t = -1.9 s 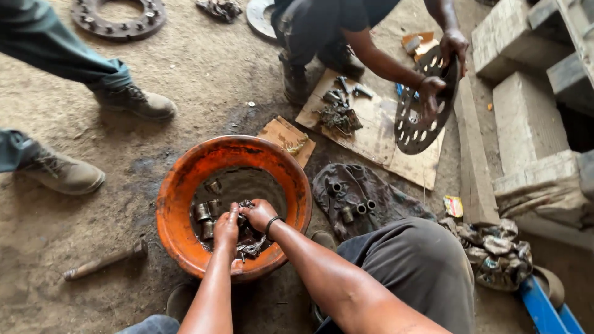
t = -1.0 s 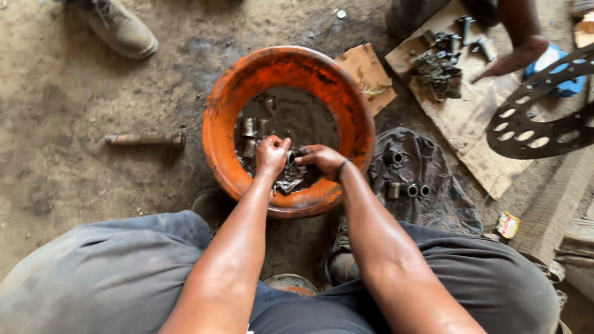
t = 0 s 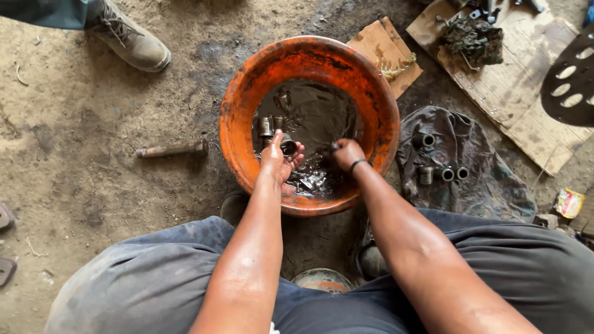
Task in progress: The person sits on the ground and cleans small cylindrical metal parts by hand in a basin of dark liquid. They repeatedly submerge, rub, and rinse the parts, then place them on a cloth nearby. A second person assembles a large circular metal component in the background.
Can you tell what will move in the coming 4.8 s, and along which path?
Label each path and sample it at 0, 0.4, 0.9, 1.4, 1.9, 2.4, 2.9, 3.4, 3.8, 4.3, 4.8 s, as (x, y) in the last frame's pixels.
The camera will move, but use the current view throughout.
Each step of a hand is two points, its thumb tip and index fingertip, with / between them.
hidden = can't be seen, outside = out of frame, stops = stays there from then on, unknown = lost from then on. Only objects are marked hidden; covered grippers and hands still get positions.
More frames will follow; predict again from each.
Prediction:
small steel cylindrical bushing: (287, 146) (289, 139) (286, 142) (292, 144) (309, 146) (304, 137) (313, 146) (319, 144) (311, 136) (314, 136) (307, 135)
small dark oil-soaked rag: (332, 150) (328, 142) (312, 146) (308, 146) (319, 141) (322, 139) (327, 140) (332, 141) (324, 136) stops
left hand: (276, 131)/(287, 138) (276, 132)/(292, 142) (275, 133)/(285, 143) (290, 130)/(296, 139) (309, 132)/(312, 138) (300, 118)/(308, 130) (313, 128)/(315, 132) (316, 131)/(317, 136) (308, 122)/(308, 121) (311, 125)/(313, 129) (305, 119)/(299, 140)
right hand: (333, 153)/(331, 149) (317, 147)/(334, 147) (320, 138)/(327, 151) (300, 174)/(301, 156) (304, 161)/(310, 160) (308, 157)/(308, 151) (308, 159)/(307, 163) (312, 166)/(314, 150) (305, 154)/(303, 133) (305, 157)/(305, 145) (303, 160)/(305, 144)

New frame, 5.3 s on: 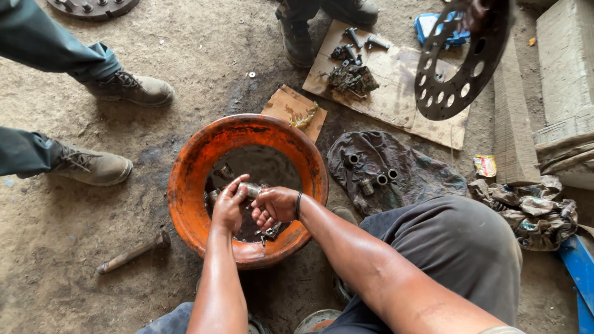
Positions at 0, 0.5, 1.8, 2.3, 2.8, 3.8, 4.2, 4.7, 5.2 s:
small steel cylindrical bushing: (251, 191) (253, 194) (245, 208) (238, 219) hidden hidden hidden (232, 199) (240, 203)
small dark oil-soaked rag: (264, 187) (267, 188) (267, 200) (258, 203) (254, 203) (260, 204) (263, 205) (243, 198) (251, 206)
left hand: (244, 186)/(248, 178) (247, 186)/(252, 190) (248, 209)/(244, 209) (252, 213)/(236, 215) (235, 210)/(224, 212) (232, 192)/(242, 190) (249, 193)/(255, 186) (226, 191)/(232, 190) (237, 191)/(238, 194)
right hand: (256, 201)/(252, 203) (256, 217)/(256, 204) (275, 203)/(277, 199) (269, 211)/(267, 203) (263, 210)/(262, 206) (231, 186)/(237, 184) (257, 166)/(265, 173) (238, 195)/(241, 189) (251, 215)/(246, 200)

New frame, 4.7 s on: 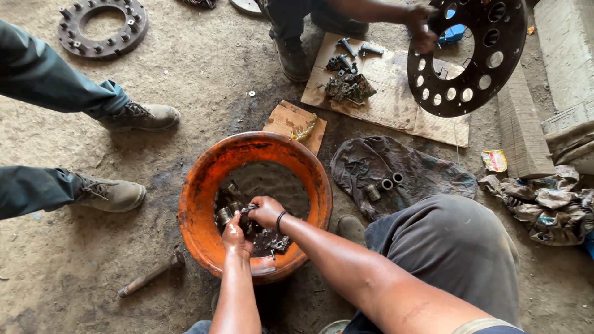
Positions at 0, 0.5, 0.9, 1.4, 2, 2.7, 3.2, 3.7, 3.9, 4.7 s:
small steel cylindrical bushing: (243, 218) (251, 221) (262, 219) (263, 231) (265, 230) (257, 223) hidden hidden hidden hidden
small dark oil-soaked rag: (252, 217) (262, 224) (276, 228) (285, 209) (290, 224) (275, 215) (248, 217) (252, 203) (263, 202) (265, 219)
left hand: (237, 211)/(243, 210) (247, 210)/(248, 213) (257, 210)/(257, 214) (259, 224)/(260, 223) (257, 224)/(262, 229) (250, 217)/(255, 220) (256, 219)/(257, 213) (271, 222)/(262, 213) (270, 220)/(261, 213) (255, 214)/(263, 219)
right hand: (248, 215)/(251, 208) (262, 232)/(256, 218) (273, 222)/(264, 219) (296, 217)/(291, 208) (297, 225)/(295, 218) (262, 199)/(266, 199) (231, 218)/(220, 212) (231, 197)/(228, 198) (246, 190)/(243, 191) (262, 226)/(258, 210)

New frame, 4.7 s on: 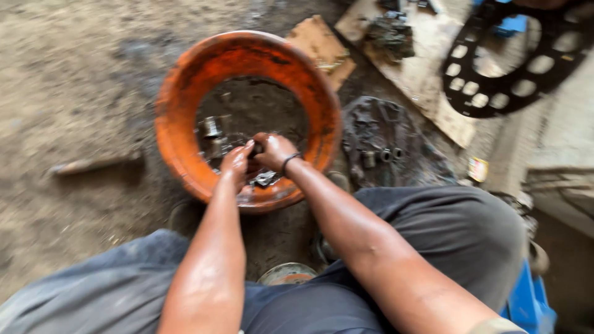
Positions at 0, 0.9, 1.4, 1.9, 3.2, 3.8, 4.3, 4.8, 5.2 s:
small steel cylindrical bushing: hidden (265, 150) (270, 155) (273, 153) (319, 98) hidden hidden (389, 150) (389, 150)
small steel cylindrical bushing: (218, 148) (218, 148) (218, 148) (218, 148) (218, 148) (218, 148) (217, 151) (217, 154) (230, 157)
small dark oil-soaked rag: (257, 150) (273, 164) (263, 169) (262, 168) (288, 154) (288, 154) (288, 154) (280, 148) (281, 153)
left hand: (251, 142)/(255, 149) (270, 155)/(269, 150) (266, 154)/(266, 155) (265, 152)/(268, 150) (272, 164)/(267, 162) (274, 178)/(268, 170) (234, 157)/(223, 143) (231, 171)/(227, 157) (226, 161)/(216, 155)
right hand: (256, 157)/(256, 139) (274, 146)/(274, 146) (273, 165)/(269, 151) (272, 162)/(276, 146) (320, 99)/(330, 92) (391, 133)/(405, 132) (335, 86)/(339, 80) (292, 146)/(289, 138) (289, 153)/(285, 146)

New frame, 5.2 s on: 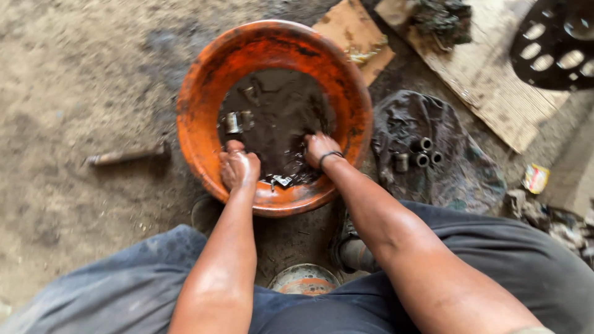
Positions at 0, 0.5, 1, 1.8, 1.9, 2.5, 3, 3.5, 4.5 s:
small steel cylindrical bushing: (253, 150) (271, 155) (275, 148) (282, 136) (282, 136) (298, 133) (294, 146) (274, 138) (288, 143)
small dark oil-soaked rag: (304, 147) (292, 148) (282, 127) (283, 124) (288, 119) (299, 119) (294, 125) (279, 126) (295, 121)
left hand: (247, 155)/(237, 148) (269, 147)/(270, 136) (271, 133)/(289, 131) (277, 122)/(286, 122) (280, 120)/(289, 120) (285, 118)/(291, 117) (280, 131)/(295, 141) (259, 128)/(270, 136) (283, 123)/(288, 134)
right hand: (312, 148)/(309, 141) (297, 148)/(296, 143) (280, 132)/(292, 127) (294, 118)/(295, 118) (298, 115)/(297, 112) (302, 115)/(297, 124) (303, 123)/(302, 130) (288, 128)/(290, 133) (303, 117)/(305, 126)

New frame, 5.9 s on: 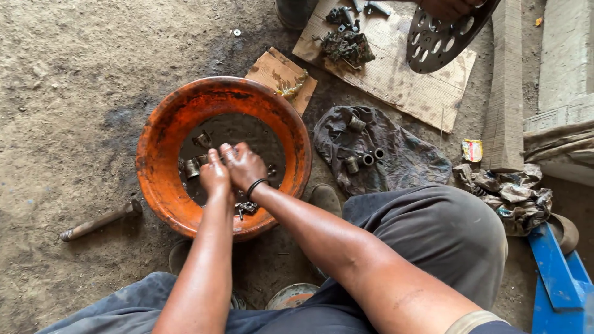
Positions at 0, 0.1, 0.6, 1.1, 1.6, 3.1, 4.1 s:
small steel cylindrical bushing: hidden hidden (224, 161) (226, 164) (235, 167) (226, 174) (225, 165)
small dark oil-soaked rag: (226, 155) (225, 156) (228, 161) (231, 165) (253, 170) (271, 164) (238, 173)
left hand: (213, 150)/(227, 162) (206, 151)/(220, 157) (211, 155)/(224, 164) (213, 159)/(223, 163) (215, 149)/(232, 155) (208, 160)/(224, 167) (226, 162)/(227, 153)
right hand: (223, 147)/(235, 154) (217, 152)/(230, 159) (230, 148)/(240, 156) (233, 148)/(241, 160) (251, 161)/(262, 164) (274, 173)/(272, 166) (242, 194)/(239, 182)

